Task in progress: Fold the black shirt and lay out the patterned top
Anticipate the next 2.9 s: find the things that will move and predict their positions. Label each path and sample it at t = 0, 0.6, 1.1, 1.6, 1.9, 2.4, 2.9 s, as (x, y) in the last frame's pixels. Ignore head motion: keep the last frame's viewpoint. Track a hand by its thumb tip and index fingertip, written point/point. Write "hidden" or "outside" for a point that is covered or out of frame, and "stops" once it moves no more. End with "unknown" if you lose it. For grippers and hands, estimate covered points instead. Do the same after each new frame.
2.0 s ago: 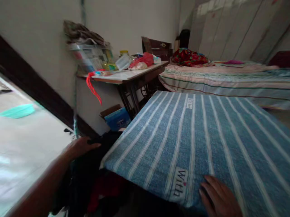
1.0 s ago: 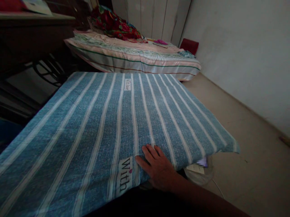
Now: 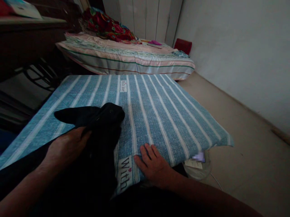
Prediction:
black long-sleeved shirt: hidden (67, 178) (21, 205) outside (57, 193) (82, 150) (92, 95)
right hand: (142, 169)/(136, 157) (141, 171)/(135, 162) (142, 174)/(136, 170) (112, 148)/(107, 143) (86, 147)/(82, 135) (83, 130)/(82, 132) (116, 58)/(114, 63)

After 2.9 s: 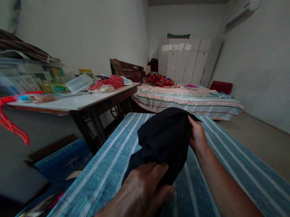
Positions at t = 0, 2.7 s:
black long-sleeved shirt: (161, 148) (161, 160)
left hand: (163, 179)/(163, 169) (136, 172)/(136, 161)
right hand: (179, 114)/(176, 116) (190, 151)/(189, 149)

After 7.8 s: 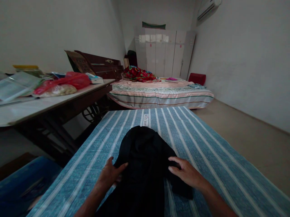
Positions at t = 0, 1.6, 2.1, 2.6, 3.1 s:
black long-sleeved shirt: (144, 172) (138, 175) (136, 163) (155, 141) (156, 153)
left hand: (125, 162)/(114, 158) (122, 160)/(121, 157) unknown
right hand: (170, 167)/(167, 159) (158, 151)/(157, 145) (175, 126)/(174, 126) (187, 104)/(188, 104) (173, 135)/(175, 133)

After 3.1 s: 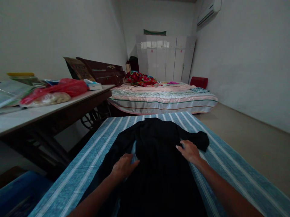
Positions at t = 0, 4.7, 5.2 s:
black long-sleeved shirt: (159, 169) (149, 197) (146, 199)
right hand: (178, 147)/(180, 144) outside outside

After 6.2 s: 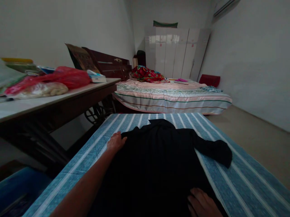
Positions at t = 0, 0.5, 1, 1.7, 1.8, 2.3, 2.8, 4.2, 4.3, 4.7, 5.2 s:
black long-sleeved shirt: (154, 172) (151, 167) (153, 162) (158, 157) (158, 157) (161, 156) (156, 155) (152, 153) (153, 151) (154, 155) (154, 158)
left hand: (125, 137)/(120, 134) (109, 126)/(108, 127) (124, 129)/(123, 126) (142, 129)/(141, 131) (141, 127)/(140, 130) (133, 121)/(131, 124) (136, 130)/(134, 130) (134, 118)/(130, 120) (135, 113)/(131, 113) (131, 128)/(128, 126) (114, 135)/(114, 135)

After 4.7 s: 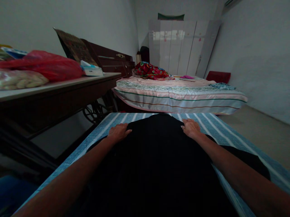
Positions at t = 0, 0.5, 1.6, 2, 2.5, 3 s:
black long-sleeved shirt: (159, 166) (159, 171) outside outside outside outside
left hand: (131, 131)/(128, 128) (110, 140)/(111, 139) outside outside unknown
right hand: (182, 126)/(183, 123) (198, 132)/(199, 130) outside outside outside outside

